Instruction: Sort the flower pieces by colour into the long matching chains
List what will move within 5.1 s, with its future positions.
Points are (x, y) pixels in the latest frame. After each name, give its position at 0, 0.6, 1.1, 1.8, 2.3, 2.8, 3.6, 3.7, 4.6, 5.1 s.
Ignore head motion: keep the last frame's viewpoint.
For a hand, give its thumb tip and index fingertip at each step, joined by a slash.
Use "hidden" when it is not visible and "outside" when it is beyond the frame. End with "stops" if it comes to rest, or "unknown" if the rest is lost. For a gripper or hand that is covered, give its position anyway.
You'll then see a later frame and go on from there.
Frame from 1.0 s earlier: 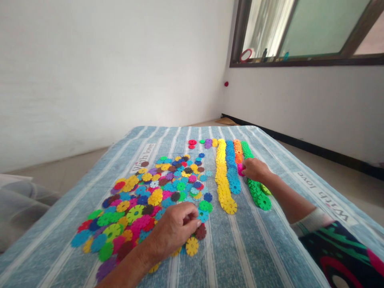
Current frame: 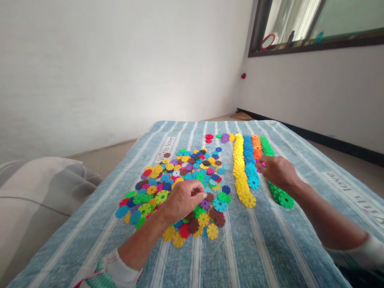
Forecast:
purple flower piece: (206, 204) (206, 204) (205, 204) (205, 201) (192, 186) (190, 177) (188, 167) stops
left hand: (204, 195)/(201, 200) (200, 207)/(200, 208) (205, 206)/(199, 208) (204, 203)/(200, 208) (191, 184)/(188, 192) (184, 179)/(183, 185) (188, 169)/(187, 168) stops
right hand: (258, 165)/(259, 165) (218, 221)/(217, 223) (218, 226)/(211, 220) stops

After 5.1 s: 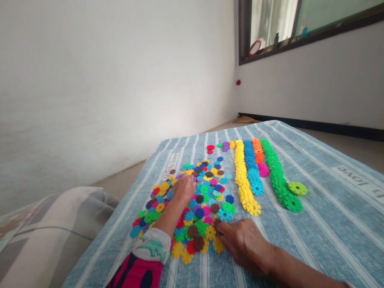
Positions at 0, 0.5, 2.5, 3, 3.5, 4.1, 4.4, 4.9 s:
purple flower piece: (194, 180) (195, 180) (225, 144) (224, 145) stops
left hand: (194, 182)/(192, 182) (194, 182)/(193, 184) (223, 148)/(226, 148) (222, 149)/(223, 148) unknown

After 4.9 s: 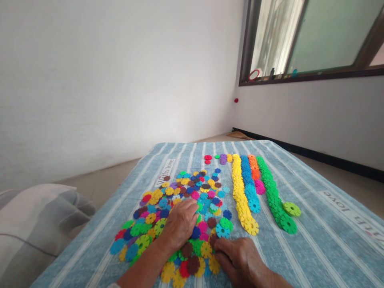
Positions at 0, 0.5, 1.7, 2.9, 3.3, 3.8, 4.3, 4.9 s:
yellow flower piece: hidden hidden hidden hidden hidden hidden (202, 188) (217, 199)
left hand: (196, 215)/(200, 213) (197, 216)/(200, 215) (198, 215)/(201, 213) (200, 207)/(202, 211) (209, 190)/(206, 190) (205, 188)/(205, 185) (196, 190)/(204, 185) (213, 200)/(217, 194)

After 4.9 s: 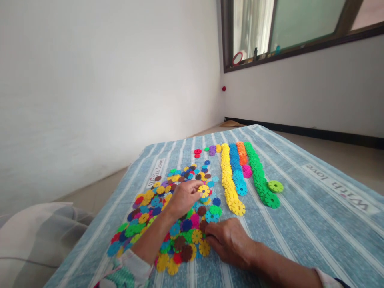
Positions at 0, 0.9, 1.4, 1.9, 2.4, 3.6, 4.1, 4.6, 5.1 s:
yellow flower piece: (204, 191) (238, 208) (240, 210) (236, 211) stops
left hand: (200, 193)/(204, 186) (233, 208)/(239, 208) (240, 216)/(239, 217) (226, 205)/(229, 203) (185, 212)/(187, 213) unknown
right hand: (210, 238)/(210, 240) (211, 240)/(210, 241) (210, 238)/(207, 237) (210, 240)/(210, 244) (211, 242)/(212, 248) (207, 259)/(212, 260) (210, 257)/(217, 258) (209, 253)/(220, 258) (208, 251)/(221, 258)

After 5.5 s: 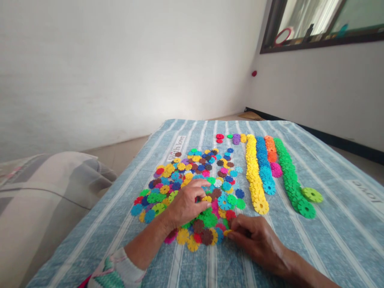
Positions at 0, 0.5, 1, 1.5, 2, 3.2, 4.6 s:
yellow flower piece: (227, 232) (233, 219) (232, 221) (229, 222) (228, 225) (226, 221) (225, 224)
light blue flower piece: hidden hidden hidden hidden hidden (270, 180) (267, 188)
left hand: (209, 203)/(202, 207) (230, 220)/(230, 232) (232, 225)/(229, 232) (222, 207)/(227, 211) (228, 207)/(229, 207) (270, 177)/(265, 184) (221, 208)/(222, 212)
right hand: (229, 235)/(239, 243) (231, 224)/(236, 231) (232, 225)/(235, 234) (231, 227)/(238, 234) (229, 229)/(240, 238) (225, 226)/(229, 229) (228, 227)/(235, 233)

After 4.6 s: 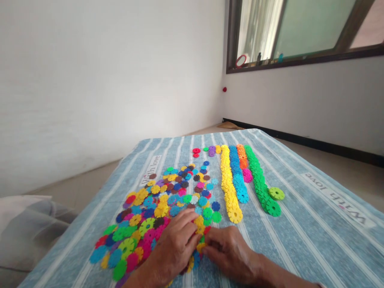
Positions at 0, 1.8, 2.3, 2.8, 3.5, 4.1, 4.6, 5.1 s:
yellow flower piece: (201, 248) (219, 150) (219, 149) (217, 152) stops
right hand: (206, 250)/(214, 256) (218, 152)/(220, 151) (219, 147)/(222, 147) (212, 170)/(215, 174) (209, 224)/(211, 230) (203, 231)/(208, 231) (205, 234)/(203, 234) (203, 227)/(205, 232)

